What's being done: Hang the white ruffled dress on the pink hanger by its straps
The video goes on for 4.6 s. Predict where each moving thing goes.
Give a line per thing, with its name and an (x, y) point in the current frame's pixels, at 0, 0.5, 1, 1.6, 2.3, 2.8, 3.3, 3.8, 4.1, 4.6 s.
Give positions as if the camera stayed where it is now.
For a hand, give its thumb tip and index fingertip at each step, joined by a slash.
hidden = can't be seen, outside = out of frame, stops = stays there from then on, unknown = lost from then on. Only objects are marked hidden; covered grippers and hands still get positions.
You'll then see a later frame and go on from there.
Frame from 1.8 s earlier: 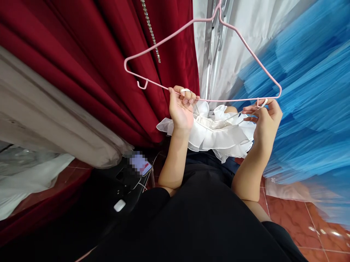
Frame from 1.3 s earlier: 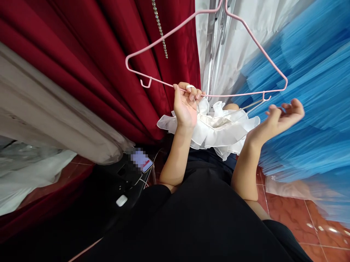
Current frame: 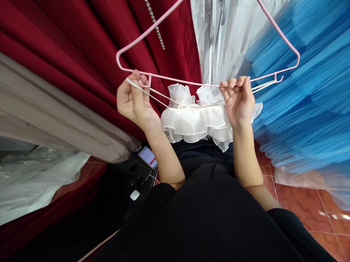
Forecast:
pink plastic hanger: (211, 86) (218, 86) (217, 83) (212, 86) (206, 89) (203, 89) (204, 88) (205, 91) (205, 91) (213, 88)
white ruffled dress: (203, 122) (208, 120) (217, 119) (216, 122) (220, 117) (217, 117) (214, 120) (216, 119) (215, 119) (210, 122)
right hand: (255, 76)/(235, 85) (251, 77)/(236, 87) (250, 77)/(236, 83) (266, 91)/(264, 91) (313, 88)/(301, 74) (310, 92)/(299, 81) (286, 92)/(283, 89) (293, 85)/(289, 85) (286, 86)/(286, 87) (240, 80)/(234, 84)

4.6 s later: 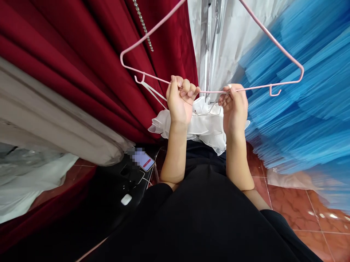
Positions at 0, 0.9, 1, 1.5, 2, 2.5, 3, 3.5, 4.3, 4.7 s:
pink plastic hanger: (208, 92) (219, 91) (219, 91) (224, 91) (207, 86) (203, 89) (199, 88) (199, 90) (201, 89) (201, 87)
left hand: (169, 71)/(181, 88) (162, 97)/(165, 100) (160, 94)/(166, 101) (132, 80)/(139, 83) (169, 82)/(179, 83) (162, 76)/(176, 86) (158, 74)/(174, 85) (160, 76)/(174, 87) (166, 85)/(176, 86) (144, 95)/(144, 85)
right hand: (233, 85)/(228, 89) (246, 81)/(232, 90) (247, 81)/(233, 90) (255, 75)/(240, 89) (245, 75)/(229, 87) (253, 99)/(254, 87) (268, 92)/(265, 89) (262, 90)/(261, 91) (212, 88)/(209, 93) (214, 87)/(211, 92)

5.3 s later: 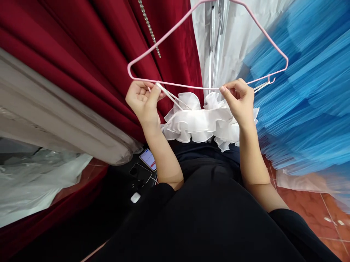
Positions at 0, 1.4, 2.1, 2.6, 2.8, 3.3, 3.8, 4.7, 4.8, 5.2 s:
pink plastic hanger: (212, 89) (210, 86) (208, 87) (215, 90) (216, 88) (222, 93) (223, 92) (227, 92) (225, 92) (211, 87)
white ruffled dress: (206, 122) (212, 121) (215, 116) (214, 120) (209, 124) (207, 128) (206, 129) (207, 127) (206, 127) (210, 125)
left hand: (156, 84)/(153, 88) (162, 82)/(174, 88) (158, 77)/(171, 86) (161, 78)/(173, 88) (162, 79)/(174, 88) (170, 86)/(182, 88) (167, 95)/(165, 95) (160, 93)/(157, 90) (163, 98)/(160, 92) (179, 82)/(187, 87)
right hand: (220, 89)/(221, 92) (263, 92)/(265, 85) (296, 77)/(294, 75) (274, 86)/(273, 87) (240, 83)/(234, 82) (261, 74)/(241, 93) (257, 74)/(241, 92) (256, 72)/(243, 90) (253, 73)/(242, 90) (244, 71)/(233, 88)

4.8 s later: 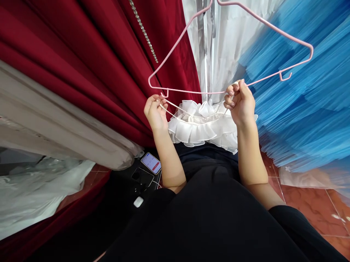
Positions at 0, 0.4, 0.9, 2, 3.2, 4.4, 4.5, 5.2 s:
pink plastic hanger: (221, 92) (207, 88) (202, 90) (202, 89) (210, 90) (206, 90) (205, 91) (200, 94)
white ruffled dress: (205, 128) (208, 126) (214, 125) (208, 127) (204, 124) (210, 121) (210, 122) (212, 119)
left hand: (161, 101)/(158, 96) (175, 85)/(183, 89) (166, 80)/(178, 88) (172, 82)/(180, 90) (158, 84)/(165, 93) (171, 79)/(187, 91) (169, 78)/(184, 92) (158, 71)/(175, 90)
right hand: (247, 73)/(237, 90) (238, 71)/(229, 89) (268, 94)/(271, 84) unknown

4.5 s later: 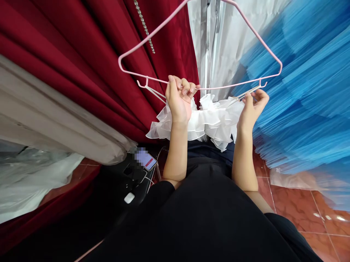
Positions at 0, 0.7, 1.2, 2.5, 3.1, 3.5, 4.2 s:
pink plastic hanger: (205, 89) (199, 91) (208, 89) (221, 87) (221, 90) (211, 88) (196, 88)
white ruffled dress: (208, 121) (210, 118) (203, 125) (197, 122) (200, 122) (205, 124) (210, 128)
left hand: (167, 71)/(183, 88) (156, 63)/(173, 84) (169, 65)/(182, 85) (138, 78)/(144, 79) (137, 83)/(142, 83) (184, 85)/(191, 81) (170, 77)/(181, 84)
right hand: (249, 94)/(257, 91) (279, 82)/(275, 86) (225, 82)/(210, 85) (257, 78)/(233, 88) (257, 81)/(232, 90) (246, 78)/(225, 90) (262, 90)/(262, 87)

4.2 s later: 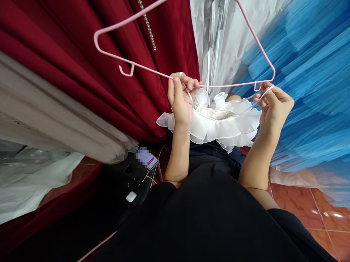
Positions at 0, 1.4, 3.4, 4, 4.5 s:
pink plastic hanger: (200, 86) (207, 86) (213, 87) (210, 89) (207, 89)
white ruffled dress: (213, 127) (205, 119) (213, 120) (214, 122) (217, 116)
left hand: (175, 74)/(185, 82) (151, 94)/(150, 92) (184, 74)/(191, 85) (181, 74)/(189, 86) (178, 72)/(187, 85)
right hand: (266, 88)/(266, 85) (216, 85)/(215, 88) (253, 96)/(255, 94) (259, 101)/(257, 101) (293, 88)/(296, 80)

